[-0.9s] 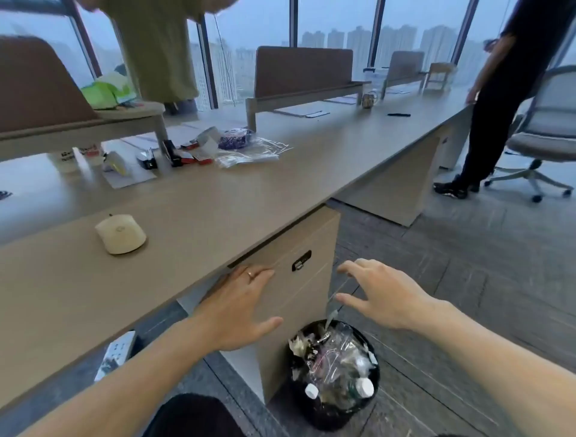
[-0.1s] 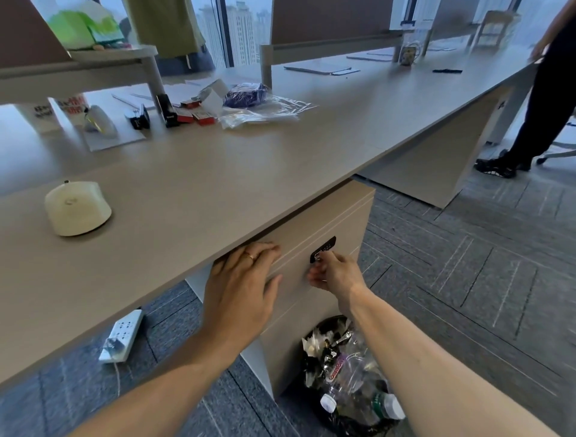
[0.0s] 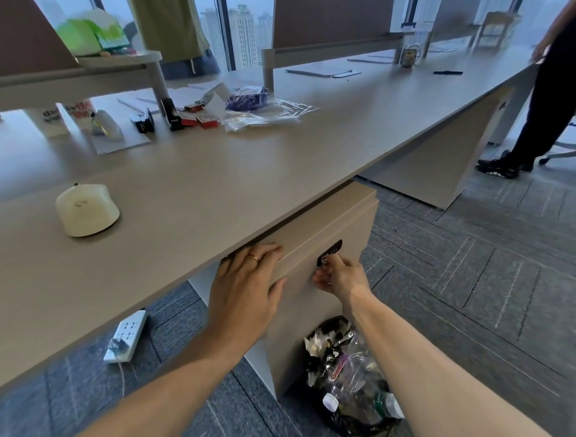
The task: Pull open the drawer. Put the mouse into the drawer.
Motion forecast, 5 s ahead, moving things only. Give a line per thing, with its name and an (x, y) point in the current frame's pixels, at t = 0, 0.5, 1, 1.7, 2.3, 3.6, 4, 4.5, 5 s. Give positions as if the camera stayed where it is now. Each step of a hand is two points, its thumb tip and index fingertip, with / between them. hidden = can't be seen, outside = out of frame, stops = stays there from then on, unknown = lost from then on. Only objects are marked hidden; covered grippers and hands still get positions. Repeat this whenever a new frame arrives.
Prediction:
white computer mouse: (87, 210) (87, 210) (87, 210) (87, 210) (87, 210) (53, 206) (52, 207) (282, 206) (413, 248)
light wooden drawer with black lock: (328, 255) (386, 309) (459, 361) (469, 372) (477, 376) (464, 363) stops
left hand: (284, 281)/(282, 252) (325, 314)/(283, 242) (329, 314)/(285, 244) (331, 317)/(285, 245) (328, 328)/(305, 255) outside/(2, 225) outside/(2, 226) (51, 272)/(69, 219) (352, 328)/(336, 242)
right hand: (328, 259)/(323, 268) (397, 307)/(383, 314) (471, 358)/(455, 369) (481, 365)/(459, 369) (503, 345)/(494, 371) (39, 225)/(52, 191) (53, 219)/(53, 193) (280, 221)/(274, 189) (397, 260)/(398, 221)

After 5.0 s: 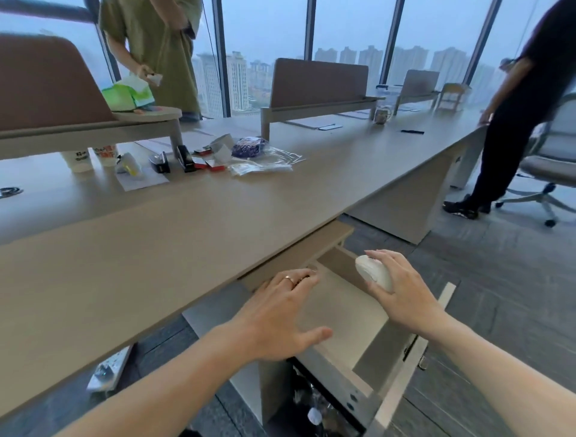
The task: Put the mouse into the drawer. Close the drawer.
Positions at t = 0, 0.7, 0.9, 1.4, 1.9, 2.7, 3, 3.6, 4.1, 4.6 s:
white computer mouse: (375, 273) (341, 302) (338, 308) (337, 312) (349, 324) (349, 324) hidden hidden hidden hidden
light wooden drawer with black lock: (416, 356) (416, 356) (416, 356) (416, 356) (414, 367) (346, 315) (326, 290) (308, 278) stops
left hand: (333, 329)/(322, 268) (324, 336)/(296, 263) (324, 335)/(297, 264) (325, 336)/(296, 264) (327, 330)/(297, 264) (316, 298)/(298, 262) (311, 301)/(297, 261) (272, 302)/(293, 271) (270, 304)/(293, 274) (262, 318)/(291, 274)
right hand: (366, 282)/(367, 254) (350, 314)/(342, 287) (339, 326)/(335, 296) (338, 331)/(336, 298) (423, 301)/(451, 290) (360, 278)/(374, 268) (338, 269)/(348, 259) (316, 277)/(327, 253) (314, 274)/(322, 251) (338, 233)/(352, 212)

